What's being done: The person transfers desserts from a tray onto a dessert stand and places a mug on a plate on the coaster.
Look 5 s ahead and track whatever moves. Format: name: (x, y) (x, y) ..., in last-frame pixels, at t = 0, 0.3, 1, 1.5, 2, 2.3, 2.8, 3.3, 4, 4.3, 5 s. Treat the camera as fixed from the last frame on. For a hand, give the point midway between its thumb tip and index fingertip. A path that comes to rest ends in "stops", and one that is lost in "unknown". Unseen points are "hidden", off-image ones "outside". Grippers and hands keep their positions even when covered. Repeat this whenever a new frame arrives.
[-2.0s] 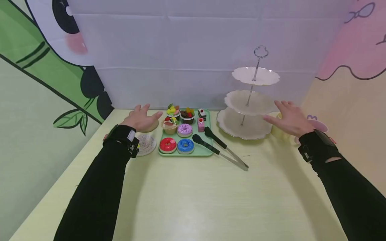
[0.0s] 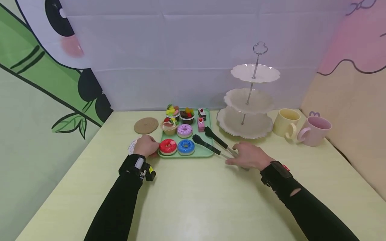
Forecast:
black-tipped metal tongs: (221, 149) (221, 148) (221, 147) (221, 146) (223, 140) (221, 136) (207, 131) (195, 131) (189, 132) stops
right hand: (224, 156) (226, 162) (223, 156) (223, 155) (224, 146) (224, 143) (210, 136) (198, 137) (190, 135) (187, 139) (189, 138)

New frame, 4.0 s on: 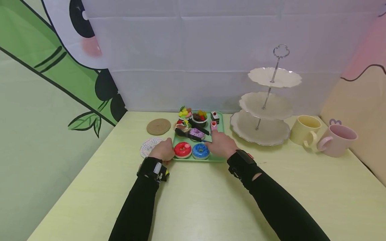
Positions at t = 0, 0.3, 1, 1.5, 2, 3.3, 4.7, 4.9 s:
black-tipped metal tongs: (201, 135) (199, 135) (201, 135) (210, 134) (226, 133) (258, 131) (261, 132) (262, 133)
tan cupcake with fruit topping: (182, 127) (182, 127) (183, 127) (190, 122) (205, 120) (242, 120) (248, 122) (249, 123)
right hand: (203, 138) (200, 142) (201, 141) (211, 138) (226, 140) (258, 137) (258, 143) (260, 144)

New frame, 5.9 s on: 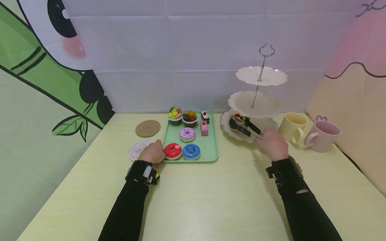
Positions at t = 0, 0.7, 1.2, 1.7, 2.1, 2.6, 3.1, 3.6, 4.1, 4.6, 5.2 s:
black-tipped metal tongs: (252, 132) (251, 131) (249, 130) (248, 127) (249, 128) (247, 127) (247, 128) (247, 128) (248, 129) (251, 131) (242, 130)
right hand: (251, 142) (250, 142) (247, 141) (247, 137) (247, 137) (245, 136) (246, 131) (245, 132) (248, 134) (250, 137) (240, 135)

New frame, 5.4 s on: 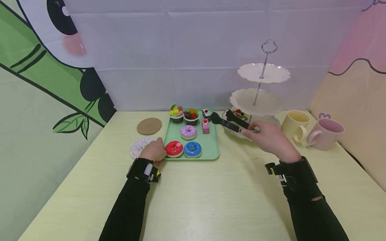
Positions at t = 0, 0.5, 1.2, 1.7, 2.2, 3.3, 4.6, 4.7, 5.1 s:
black-tipped metal tongs: (240, 127) (226, 124) (208, 123) (204, 125) (203, 124) (208, 124) (232, 125) (235, 126) (250, 126)
chocolate cupcake with red and orange fruit: (191, 117) (191, 117) (191, 117) (191, 117) (192, 117) (193, 115) (211, 118) (216, 119) (230, 120)
right hand: (238, 133) (225, 129) (206, 129) (201, 127) (201, 134) (206, 128) (230, 129) (234, 133) (249, 132)

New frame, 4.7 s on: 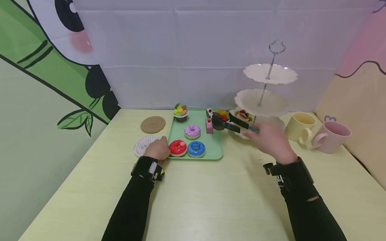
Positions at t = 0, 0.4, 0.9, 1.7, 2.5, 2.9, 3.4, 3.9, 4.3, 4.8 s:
black-tipped metal tongs: (241, 127) (255, 127) (273, 129) (283, 127) (276, 127) (276, 127) (278, 128) (283, 129) (290, 126) (283, 128)
chocolate cupcake with red and orange fruit: (221, 119) (235, 120) (252, 125) (266, 123) stops
right hand: (239, 133) (254, 133) (274, 136) (282, 134) (274, 137) (274, 136) (277, 136) (283, 137) (288, 138) (286, 139)

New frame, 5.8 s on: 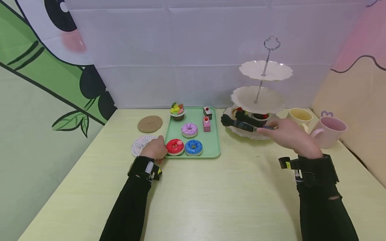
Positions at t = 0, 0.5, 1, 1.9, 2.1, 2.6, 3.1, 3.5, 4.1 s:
black-tipped metal tongs: (254, 127) (234, 125) (220, 123) (199, 116) (196, 115) (191, 114) stops
right hand: (255, 132) (235, 129) (221, 127) (196, 123) (193, 123) (189, 119) (187, 121) stops

